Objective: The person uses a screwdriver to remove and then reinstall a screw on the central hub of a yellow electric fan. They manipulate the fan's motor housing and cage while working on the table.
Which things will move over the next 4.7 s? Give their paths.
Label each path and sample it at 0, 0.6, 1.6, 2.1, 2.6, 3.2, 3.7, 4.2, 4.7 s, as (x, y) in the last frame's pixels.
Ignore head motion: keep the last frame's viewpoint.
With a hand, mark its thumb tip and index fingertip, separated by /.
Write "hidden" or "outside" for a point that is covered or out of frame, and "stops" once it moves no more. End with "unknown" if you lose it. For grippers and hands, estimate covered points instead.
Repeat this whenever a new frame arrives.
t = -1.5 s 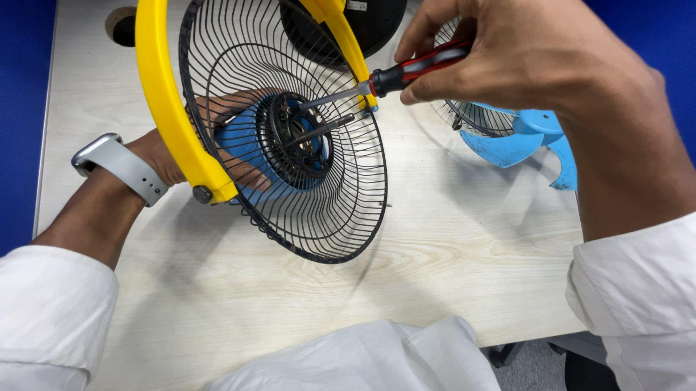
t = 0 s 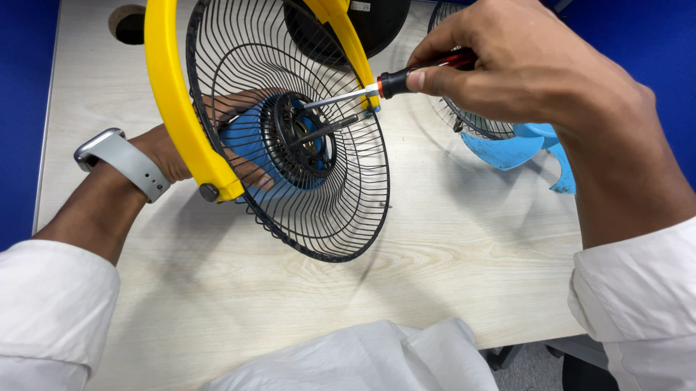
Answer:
red and black screwdriver: (394, 84) (394, 82) (392, 81) (388, 88) (386, 81) (388, 88) (421, 78) (357, 107) (336, 116)
left hand: (267, 198)/(284, 123) (267, 196)/(283, 124) (267, 198)/(285, 130) (267, 199)/(285, 130) (268, 197)/(285, 131) (266, 191)/(282, 128) (264, 192)/(276, 118) (271, 193)/(276, 122) (301, 221)/(295, 126)
right hand: (423, 85)/(425, 64) (418, 83)/(418, 54) (410, 109)/(412, 46) (417, 87)/(432, 81) (403, 79)/(408, 55) (402, 103)/(416, 70) (432, 89)/(423, 95) (321, 126)/(319, 129) (305, 136)/(307, 132)

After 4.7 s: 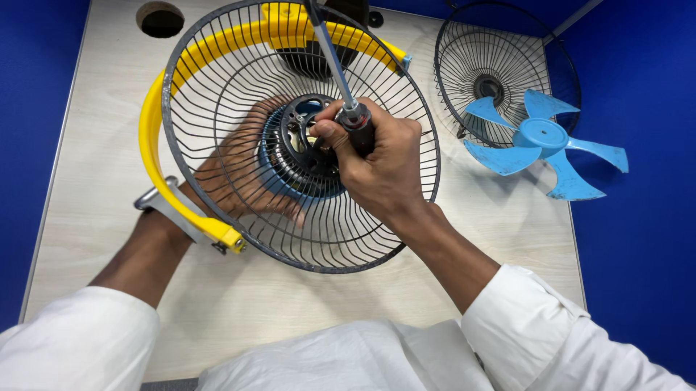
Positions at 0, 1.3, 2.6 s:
red and black screwdriver: (350, 109) (346, 74) (449, 40)
yellow fan with black wire cage: (302, 136) (305, 118) hidden
left hand: (306, 213)/(305, 115) (325, 196)/(302, 106) unknown
right hand: (317, 128)/(318, 123) (314, 95)/(318, 100) (396, 88)/(403, 63)

